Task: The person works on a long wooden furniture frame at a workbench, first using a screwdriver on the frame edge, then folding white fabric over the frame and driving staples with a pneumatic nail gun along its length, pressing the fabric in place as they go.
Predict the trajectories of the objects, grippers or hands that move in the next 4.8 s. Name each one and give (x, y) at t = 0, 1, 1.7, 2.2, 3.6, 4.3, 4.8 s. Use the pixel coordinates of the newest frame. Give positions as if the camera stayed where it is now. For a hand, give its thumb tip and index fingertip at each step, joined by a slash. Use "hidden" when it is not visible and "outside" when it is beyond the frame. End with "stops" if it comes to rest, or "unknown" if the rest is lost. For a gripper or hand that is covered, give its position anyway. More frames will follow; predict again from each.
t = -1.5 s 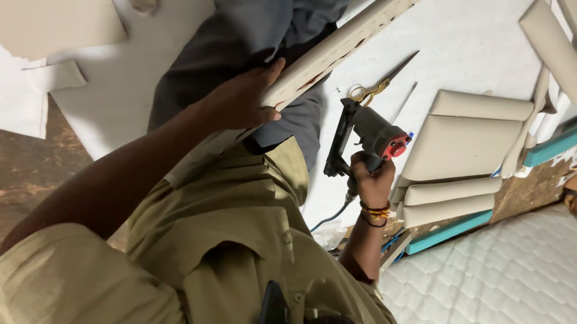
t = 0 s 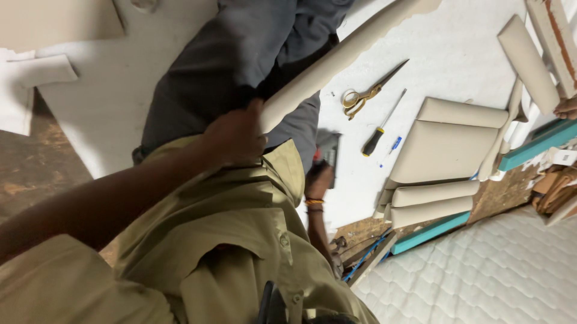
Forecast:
long beige upholstered wooden panel: (302, 88) (263, 84) (265, 86) (258, 84) (258, 74) (260, 72) (276, 88)
left hand: (265, 136)/(258, 108) (232, 114)/(227, 60) (229, 115)/(221, 65) (229, 114)/(221, 57) (235, 100)/(222, 44) (209, 93)/(204, 30) (198, 98)/(181, 61)
right hand: (313, 163)/(319, 159) (360, 76)/(359, 63) (258, 88)/(268, 64) (302, 86)/(316, 62) (340, 70)/(345, 63) (404, 88)/(395, 89) (444, 110)/(415, 98)

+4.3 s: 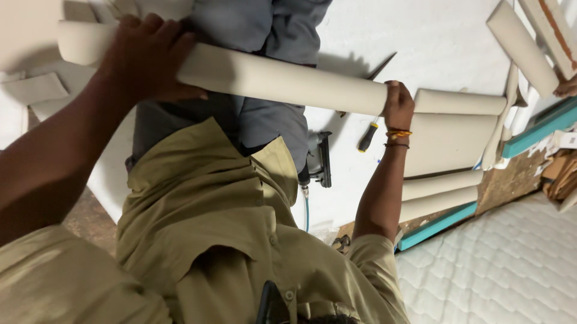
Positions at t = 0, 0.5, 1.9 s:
long beige upholstered wooden panel: (248, 74) (264, 89) (234, 77)
left hand: (198, 98)/(188, 36) (187, 103)/(169, 69) (218, 107)/(192, 108)
right hand: (395, 80)/(386, 82) (435, 99)/(406, 89) (331, 77)/(328, 67)

